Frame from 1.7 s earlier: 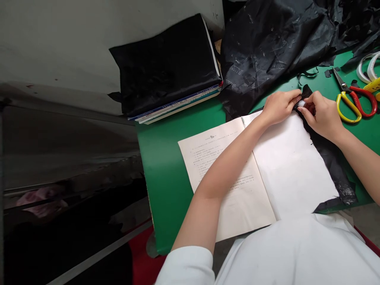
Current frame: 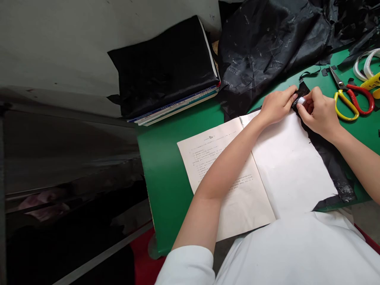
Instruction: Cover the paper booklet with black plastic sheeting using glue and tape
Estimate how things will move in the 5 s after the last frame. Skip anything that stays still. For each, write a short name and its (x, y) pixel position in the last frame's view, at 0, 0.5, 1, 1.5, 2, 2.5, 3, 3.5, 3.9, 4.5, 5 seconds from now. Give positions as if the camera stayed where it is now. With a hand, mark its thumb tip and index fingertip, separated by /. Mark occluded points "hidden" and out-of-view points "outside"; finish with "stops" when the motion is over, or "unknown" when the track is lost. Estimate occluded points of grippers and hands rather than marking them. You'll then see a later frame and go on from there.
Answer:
small white piece of tape: (300, 101) (301, 104) (300, 103) (301, 100) (313, 92) (328, 84) (321, 86) (315, 89) (313, 89) (319, 87) (328, 86)
left hand: (296, 95)/(296, 99) (297, 95)/(296, 101) (296, 95)/(298, 101) (294, 96)/(298, 102) (299, 92)/(295, 99) (307, 103)/(307, 106) (306, 104)/(303, 109) (307, 109)/(303, 107) (304, 112)/(306, 107) (306, 119)/(307, 106) (316, 122)/(313, 108)
right hand: (296, 104)/(299, 98) (296, 106)/(298, 100) (297, 106)/(300, 103) (297, 104)/(300, 100) (307, 92)/(313, 92) (325, 84)/(322, 74) (318, 84)/(313, 83) (311, 88)/(311, 87) (310, 91)/(310, 87) (316, 92)/(319, 87) (328, 86)/(330, 84)

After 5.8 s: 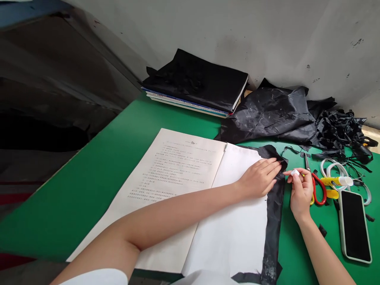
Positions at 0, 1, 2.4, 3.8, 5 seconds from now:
small white piece of tape: (295, 173) (280, 168) (286, 170) (286, 170) (282, 165)
left hand: (276, 181)/(281, 167) (273, 182)/(277, 171) (272, 183)/(279, 173) (268, 167)/(274, 156) (280, 165)/(285, 164)
right hand: (295, 173)/(295, 172) (280, 171)/(277, 162) (286, 173)/(288, 165) (283, 174)/(287, 168) (279, 167)/(284, 168)

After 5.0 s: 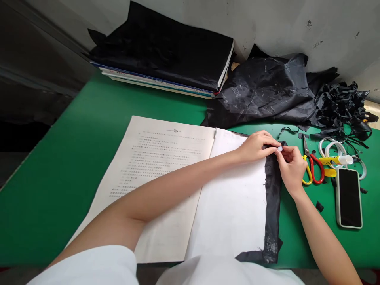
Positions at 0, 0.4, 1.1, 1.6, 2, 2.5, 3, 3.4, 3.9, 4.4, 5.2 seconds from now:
small white piece of tape: (280, 149) (279, 149) (277, 152) (278, 152) (277, 151) (278, 153) (279, 152) (283, 153) (281, 163) (274, 163) (287, 162)
left hand: (277, 149)/(282, 147) (277, 150)/(282, 136) (276, 150)/(281, 144) (277, 150)/(278, 147) (277, 150)/(280, 142) (277, 150)/(282, 142) (277, 149)/(281, 145) (269, 148)/(276, 144) (271, 136)/(273, 136) (275, 140)/(274, 142) (271, 155)/(278, 149)
right hand: (276, 151)/(282, 151) (276, 150)/(284, 153) (276, 152)/(284, 158) (276, 153)/(283, 158) (276, 152)/(283, 159) (277, 153)/(283, 161) (277, 153)/(284, 158) (281, 154)/(287, 154) (280, 166)/(286, 163) (272, 166)/(279, 164) (287, 162)/(292, 161)

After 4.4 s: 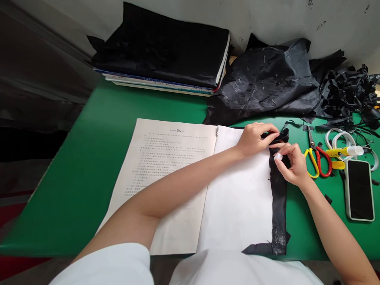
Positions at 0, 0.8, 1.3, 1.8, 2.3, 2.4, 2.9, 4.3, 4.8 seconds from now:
small white piece of tape: (278, 157) (291, 156) (289, 155) (283, 157) (287, 157) (288, 158) (287, 159) (294, 149) (282, 144)
left hand: (278, 134)/(277, 136) (275, 149)/(282, 143) (278, 147)/(284, 135) (278, 134)/(275, 121) (275, 138)/(283, 141) (275, 140)/(282, 144) (278, 153)/(281, 152) (278, 148)/(284, 139) (270, 135)/(279, 133)
right hand: (276, 160)/(283, 158) (291, 156)/(296, 154) (290, 156)/(295, 153) (283, 159)/(286, 155) (287, 159)/(291, 155) (287, 159)/(292, 156) (286, 160)/(291, 157) (292, 149)/(295, 145) (283, 148)/(281, 142)

